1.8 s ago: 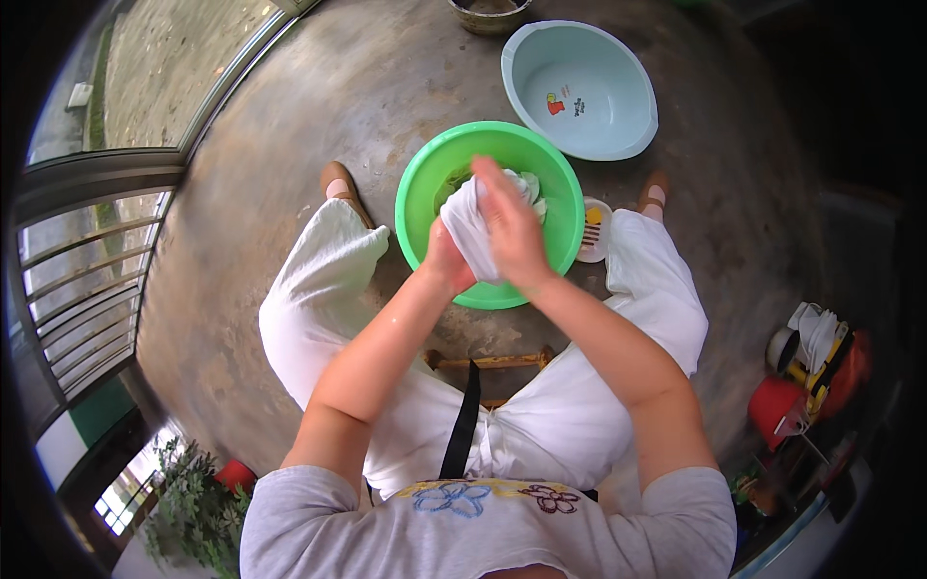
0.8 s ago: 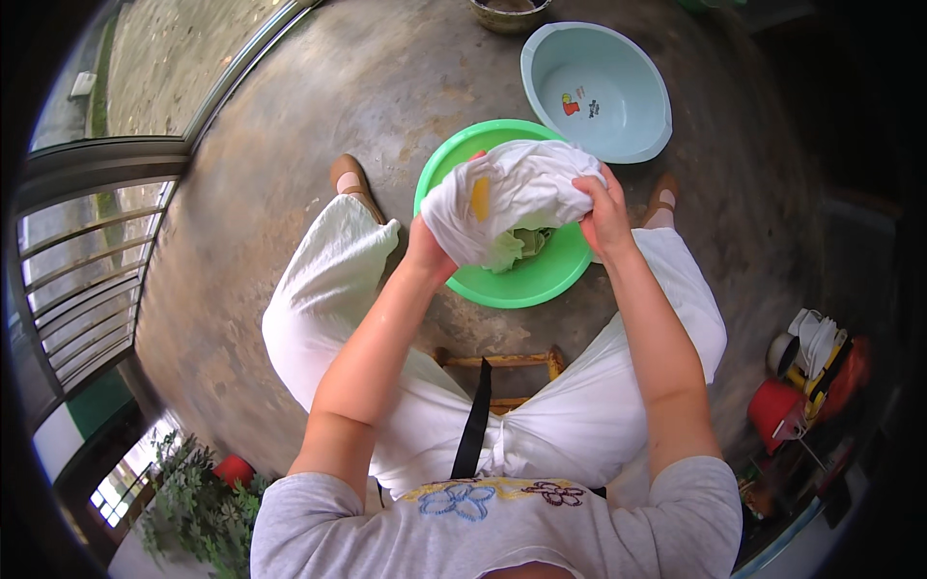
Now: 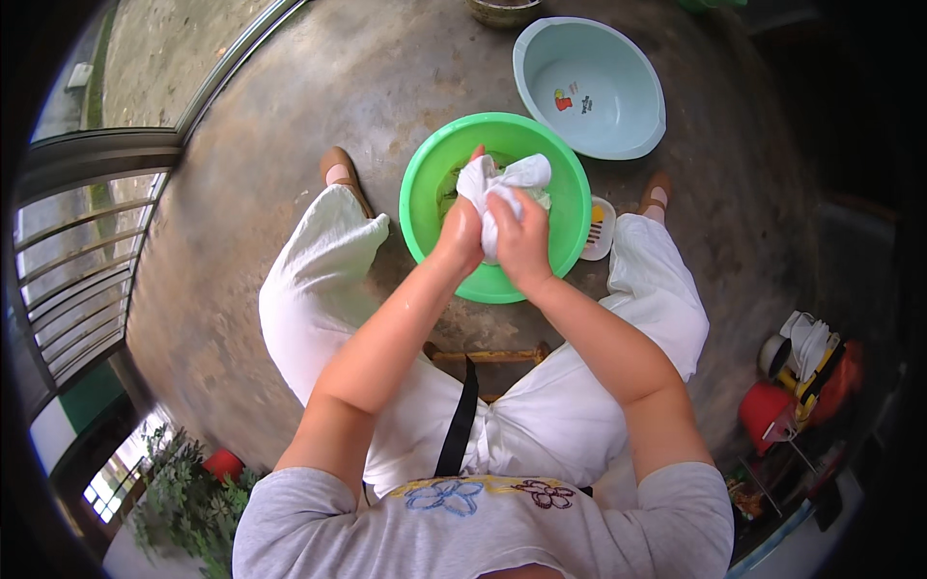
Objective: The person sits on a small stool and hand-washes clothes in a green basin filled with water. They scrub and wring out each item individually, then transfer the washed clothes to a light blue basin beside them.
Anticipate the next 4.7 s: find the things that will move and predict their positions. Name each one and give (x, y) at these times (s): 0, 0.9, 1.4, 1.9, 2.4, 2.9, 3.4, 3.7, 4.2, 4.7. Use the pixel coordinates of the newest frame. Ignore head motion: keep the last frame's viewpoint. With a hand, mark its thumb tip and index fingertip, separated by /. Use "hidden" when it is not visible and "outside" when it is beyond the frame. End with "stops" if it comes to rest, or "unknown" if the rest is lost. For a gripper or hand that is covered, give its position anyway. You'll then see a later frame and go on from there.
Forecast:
white garment: (500, 191) (461, 210) (517, 231) (538, 234) (520, 218) (501, 211) (536, 200) (498, 201) (508, 218) (531, 178)
small yellow soap piece: hidden (486, 183) (542, 181) (588, 181) (601, 225) stops
left hand: (485, 174)/(489, 154) (447, 184)/(485, 168) (511, 222)/(535, 206) (540, 221)/(558, 191) (497, 215)/(490, 215) (486, 199)/(479, 190) (494, 198)/(476, 202) (470, 161)/(505, 172) (498, 184)/(519, 188) (502, 218)/(498, 200)
right hand: (493, 194)/(491, 192) (478, 210)/(470, 175) (541, 222)/(546, 193) (565, 175)/(551, 170) (590, 229)/(588, 234) (626, 178)/(622, 181) (589, 163)/(567, 159) (524, 180)/(525, 164) (520, 143)/(520, 168) (555, 136)/(540, 131)

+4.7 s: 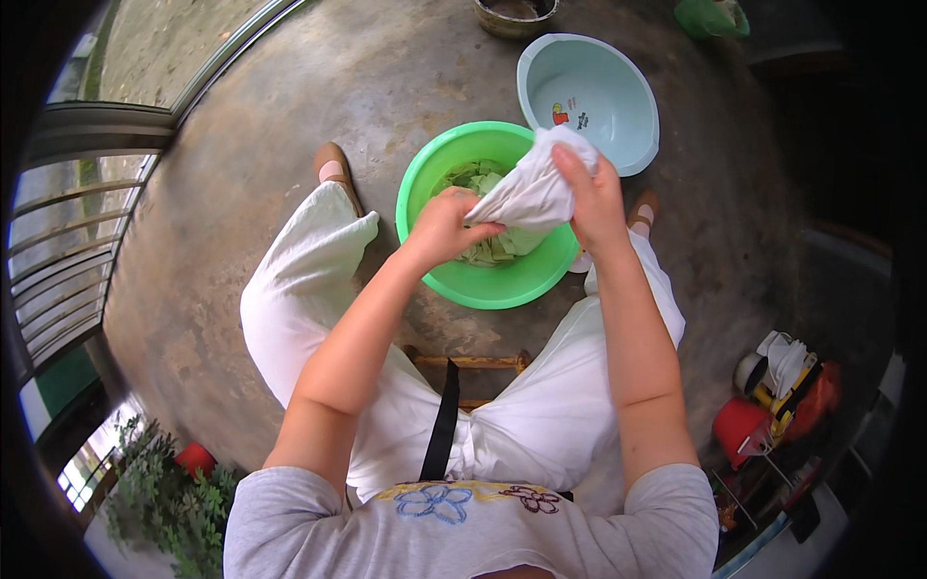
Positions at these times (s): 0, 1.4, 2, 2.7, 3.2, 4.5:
white garment: (532, 190) (522, 193) (492, 239) (524, 207) (494, 230) (516, 200)
left hand: (498, 226)/(495, 209) (495, 221)/(476, 201) (486, 200)/(503, 200) (486, 216)/(474, 206) (481, 203)/(509, 196) (494, 212)/(484, 199)
right hand: (561, 150)/(546, 145) (555, 166)/(551, 155) (478, 188)/(504, 211) (553, 172)/(537, 165) (494, 174)/(506, 188) (552, 204)/(552, 188)

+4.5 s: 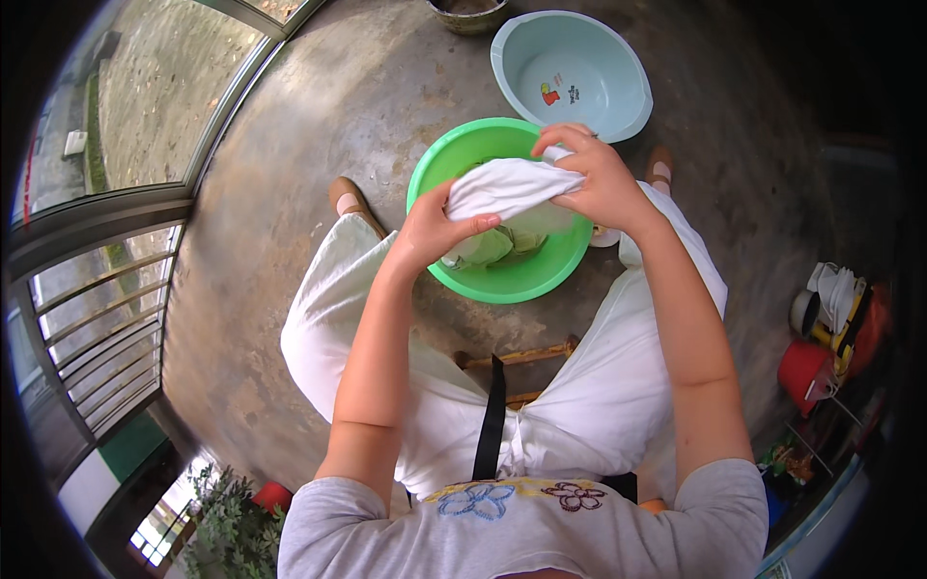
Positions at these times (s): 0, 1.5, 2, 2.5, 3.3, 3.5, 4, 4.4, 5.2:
white garment: (511, 191) (484, 211) (520, 194) (504, 200) (522, 236) (492, 213) (517, 169) (515, 185) (518, 238)
left hand: (492, 208)/(483, 197) (464, 187)/(489, 185) (466, 202)/(486, 179) (451, 192)/(471, 198) (491, 187)/(519, 184) (442, 183)/(476, 173) (480, 221)/(483, 175) (471, 214)/(480, 187) (498, 200)/(513, 195)
right hand: (546, 186)/(542, 171) (520, 206)/(517, 194) (548, 184)/(556, 161) (451, 235)/(465, 227) (503, 155)/(516, 168) (514, 171)/(527, 176) (553, 133)/(548, 122) (547, 172)/(555, 158) (497, 177)/(507, 189)

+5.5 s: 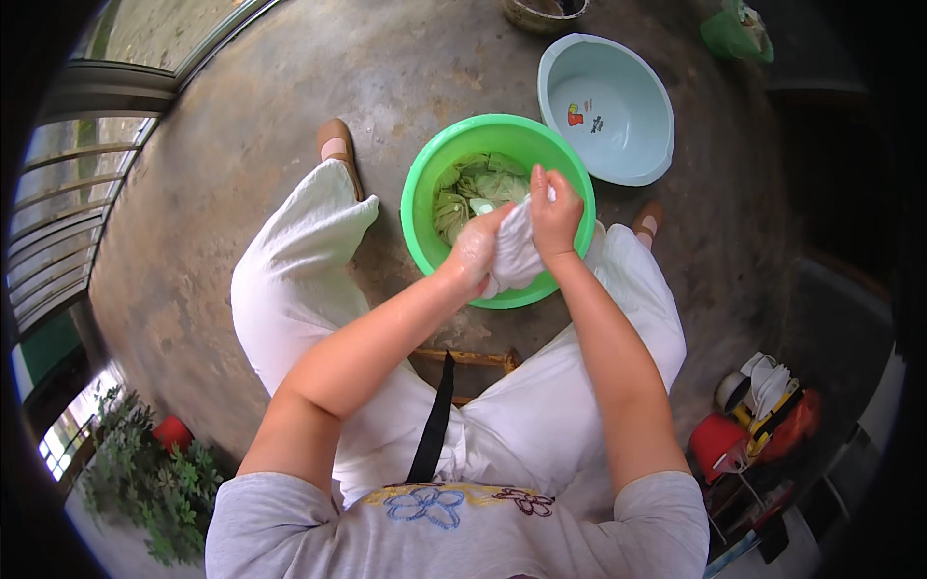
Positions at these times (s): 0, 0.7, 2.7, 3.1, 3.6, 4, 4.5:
white garment: (514, 243) (495, 222) (516, 209) (532, 192) (494, 204) (497, 214) (518, 198)
left hand: (503, 199)/(523, 211) (485, 251)/(488, 188) (458, 208)/(479, 180) (493, 181)/(499, 164) (480, 178)/(492, 196) (493, 152)/(515, 174) (492, 172)/(493, 164)
right hand: (525, 175)/(532, 193) (518, 234)/(516, 227) (566, 220)/(563, 183) (585, 169)/(570, 145) (473, 200)/(491, 221) (504, 198)/(521, 171) (556, 190)/(552, 164)

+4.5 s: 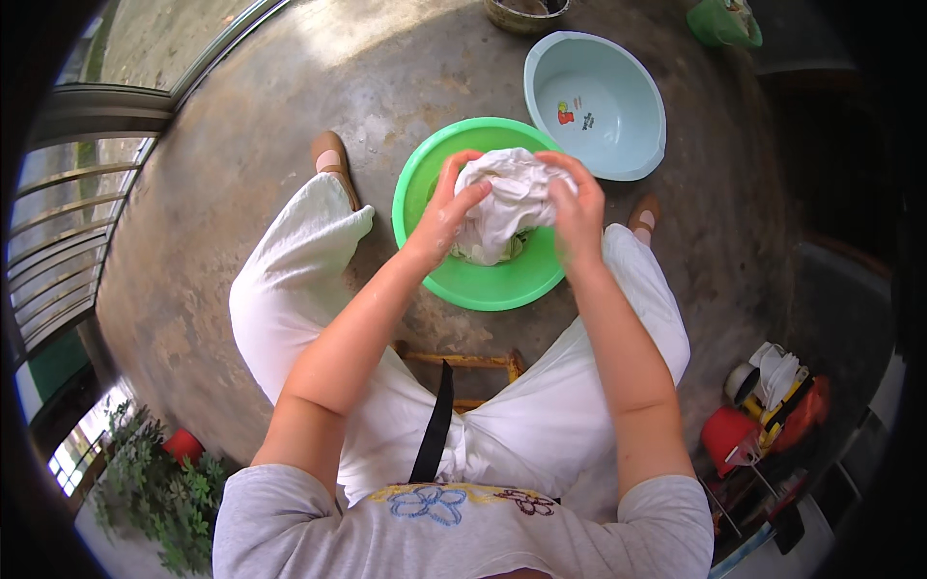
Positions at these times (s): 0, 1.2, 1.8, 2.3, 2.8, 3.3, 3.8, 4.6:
white garment: (507, 198) (517, 203) (471, 204) (511, 237) (519, 206) (517, 212) (487, 202) (498, 219)
left hand: (479, 174)/(482, 166) (485, 222)/(474, 188) (444, 164)/(461, 172) (500, 207)/(520, 213) (505, 210)/(504, 187) (472, 178)/(468, 169) (465, 173)/(492, 182) (505, 190)/(502, 201)
right hand: (544, 188)/(539, 163) (547, 189)/(550, 170) (476, 207)/(477, 194) (530, 173)/(535, 185) (517, 209)/(527, 198) (557, 229)/(562, 203) (466, 223)/(476, 229) (512, 221)/(514, 207)

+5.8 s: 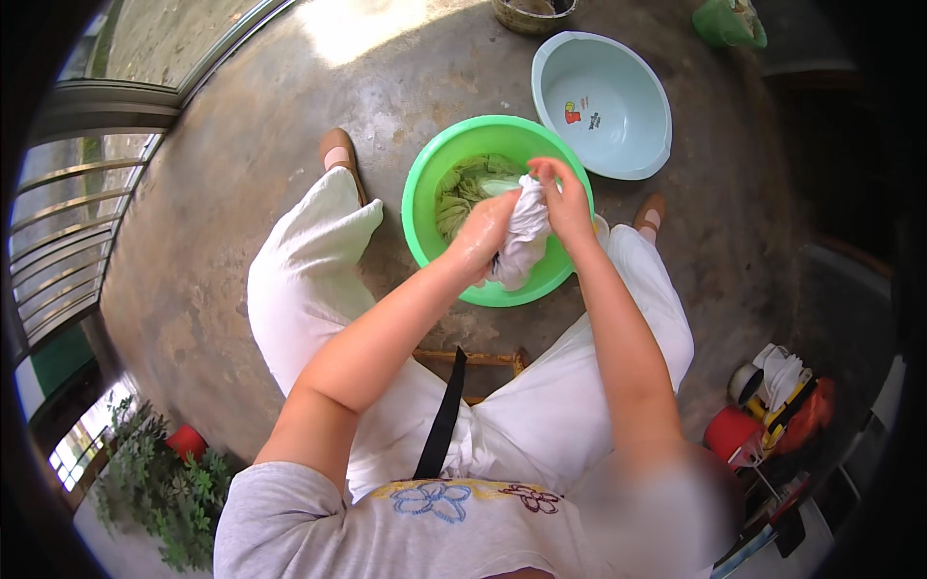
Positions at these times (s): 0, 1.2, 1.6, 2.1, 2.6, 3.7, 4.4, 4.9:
white garment: (524, 232) (513, 199) (511, 231) (517, 252) (524, 173) (475, 219) (516, 204) (547, 185)
left hand: (518, 188)/(539, 203) (462, 162)/(479, 162) (502, 184)/(518, 199) (528, 225)/(518, 240) (529, 227)/(509, 181) (469, 194)/(488, 201) (495, 217)/(501, 187) (498, 219)/(497, 194)
right hand: (530, 167)/(535, 174) (531, 188)/(531, 159) (509, 163)/(520, 187) (529, 201)/(526, 179) (554, 169)/(531, 166) (471, 197)/(485, 208) (552, 201)/(556, 154) (583, 173)/(576, 152)

